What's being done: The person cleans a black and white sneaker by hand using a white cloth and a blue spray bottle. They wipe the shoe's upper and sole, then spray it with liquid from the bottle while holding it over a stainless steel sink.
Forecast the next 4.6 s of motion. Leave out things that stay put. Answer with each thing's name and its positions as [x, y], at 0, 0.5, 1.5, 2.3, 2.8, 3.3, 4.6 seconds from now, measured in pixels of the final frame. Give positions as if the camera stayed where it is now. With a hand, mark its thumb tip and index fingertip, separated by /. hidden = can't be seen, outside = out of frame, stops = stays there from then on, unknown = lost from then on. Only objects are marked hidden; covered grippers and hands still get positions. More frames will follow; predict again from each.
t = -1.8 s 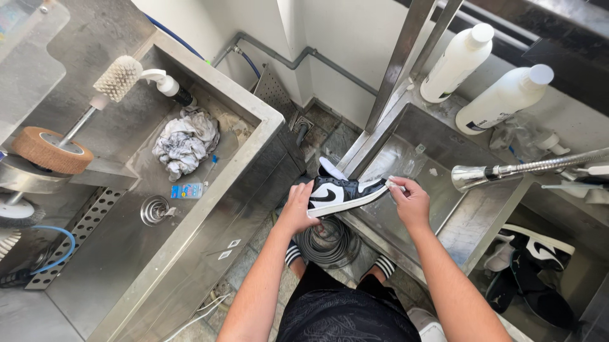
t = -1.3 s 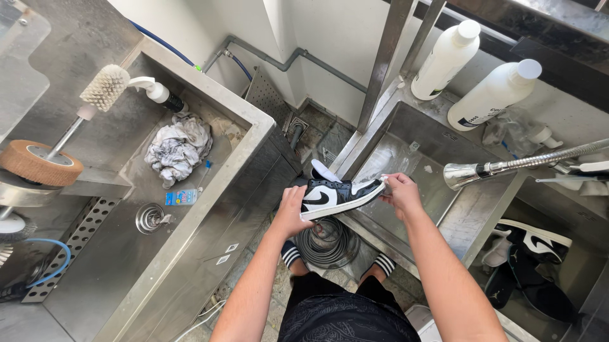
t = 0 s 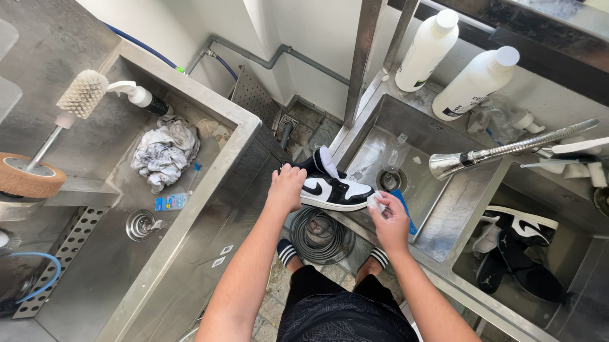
black and white sneaker: [331, 189] [336, 192] [340, 203] [337, 202] [330, 198] [329, 193] [336, 191]
small white cloth: [375, 200] [382, 191] [376, 195] [383, 231] [386, 190] [379, 183] [341, 227]
left hand: [293, 196]/[301, 181] [323, 213]/[313, 177] [332, 220]/[318, 200] [329, 218]/[315, 197] [318, 203]/[307, 191] [317, 198]/[305, 185] [325, 183]/[317, 183]
right hand: [372, 207]/[375, 200] [384, 192]/[382, 187] [381, 198]/[381, 196] [383, 236]/[388, 230] [391, 193]/[389, 185] [378, 191]/[382, 178] [343, 239]/[340, 227]

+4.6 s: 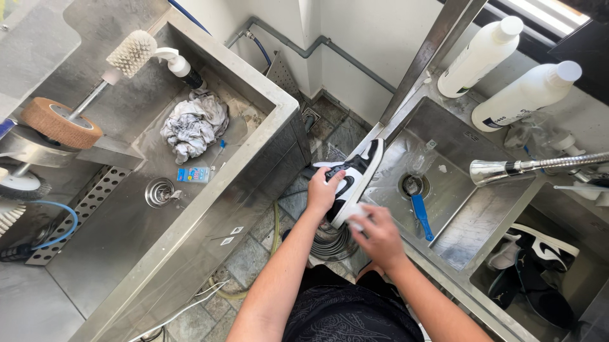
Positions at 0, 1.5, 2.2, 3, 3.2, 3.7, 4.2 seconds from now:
black and white sneaker: [353, 181] outside outside outside outside outside outside
left hand: [343, 170]/[334, 170] outside outside outside outside outside outside
right hand: [355, 228]/[354, 216] [197, 334]/[176, 303] outside outside [128, 336]/[126, 327] [134, 335]/[142, 321] outside/[128, 341]

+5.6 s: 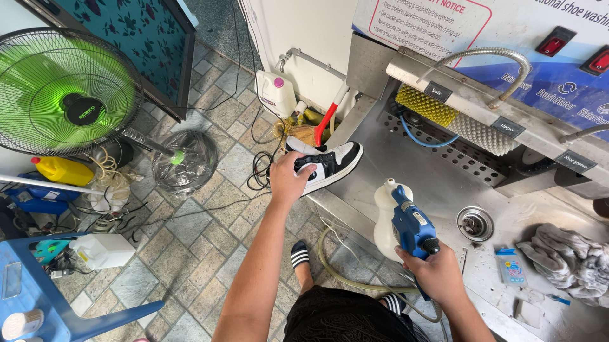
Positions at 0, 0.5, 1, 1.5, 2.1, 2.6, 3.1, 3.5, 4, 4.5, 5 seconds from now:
blue spray gun with white bottle: [403, 224] [402, 224] [404, 223] [400, 226] [399, 226] [400, 224] [396, 228] stops
right hand: [399, 252]/[409, 255] [396, 253]/[405, 257] [398, 252]/[407, 255] [394, 255]/[402, 260] [392, 256]/[400, 258] [394, 254]/[401, 258] [390, 256]/[398, 259] [388, 255]/[395, 259] stops

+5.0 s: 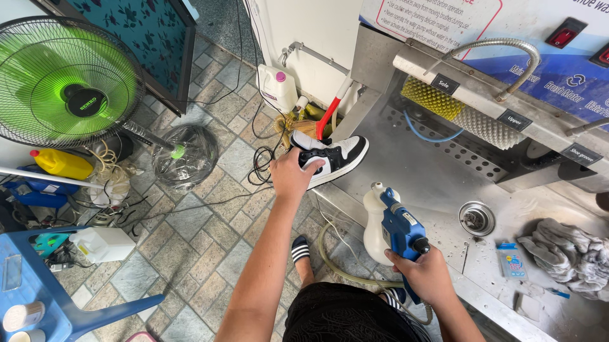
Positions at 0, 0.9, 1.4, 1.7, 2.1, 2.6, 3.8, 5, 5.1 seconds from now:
left hand: [323, 163]/[304, 158] [324, 160]/[304, 159] [325, 160]/[305, 160] [325, 160]/[305, 160] [325, 160]/[305, 160] [335, 156]/[316, 155] [321, 155]/[303, 155] stops

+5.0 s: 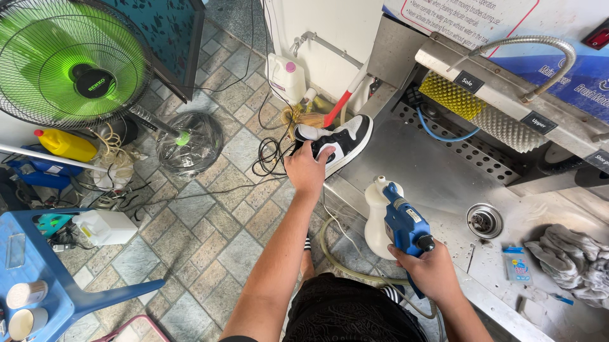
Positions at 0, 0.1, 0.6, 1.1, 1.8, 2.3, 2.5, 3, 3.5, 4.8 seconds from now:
blue spray gun with white bottle: [397, 220] [397, 220] [395, 221] [395, 221] [392, 221] [392, 224] [390, 224] [388, 225] [386, 225] [378, 230]
left hand: [333, 148]/[314, 148] [334, 148]/[315, 148] [334, 148]/[315, 146] [335, 148]/[315, 148] [335, 148]/[315, 147] [324, 155]/[313, 144] stops
right hand: [392, 249]/[401, 255] [392, 250]/[401, 256] [390, 251]/[397, 252] [389, 250]/[398, 255] [387, 252]/[394, 254] [385, 255]/[394, 254] [384, 254]/[392, 253] [383, 255]/[392, 256] [381, 258]/[389, 259] [374, 260]/[381, 264]

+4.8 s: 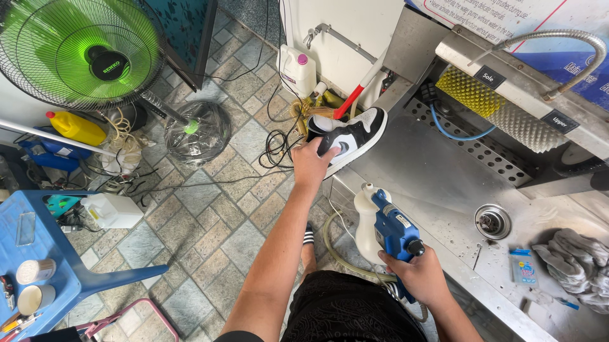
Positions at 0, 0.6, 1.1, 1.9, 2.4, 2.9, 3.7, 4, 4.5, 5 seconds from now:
black and white sneaker: [347, 137] [346, 138] [347, 137] [347, 138] [347, 137] [347, 126] stops
blue spray gun with white bottle: [387, 225] [390, 225] [383, 227] [383, 227] [383, 226] [405, 223] [393, 213] [392, 213] stops
left hand: [339, 150]/[327, 143] [338, 150]/[325, 141] [338, 150]/[326, 141] [339, 150]/[326, 145] [338, 151]/[325, 147] [337, 137]/[328, 132] [334, 137]/[334, 128] stops
right hand: [383, 255]/[389, 259] [384, 254]/[391, 259] [378, 257]/[387, 263] [377, 257]/[385, 262] [378, 257]/[385, 263] [401, 255]/[404, 248] [389, 244]/[396, 239] [389, 243]/[396, 239] [385, 245]/[392, 239] [384, 244]/[392, 240]

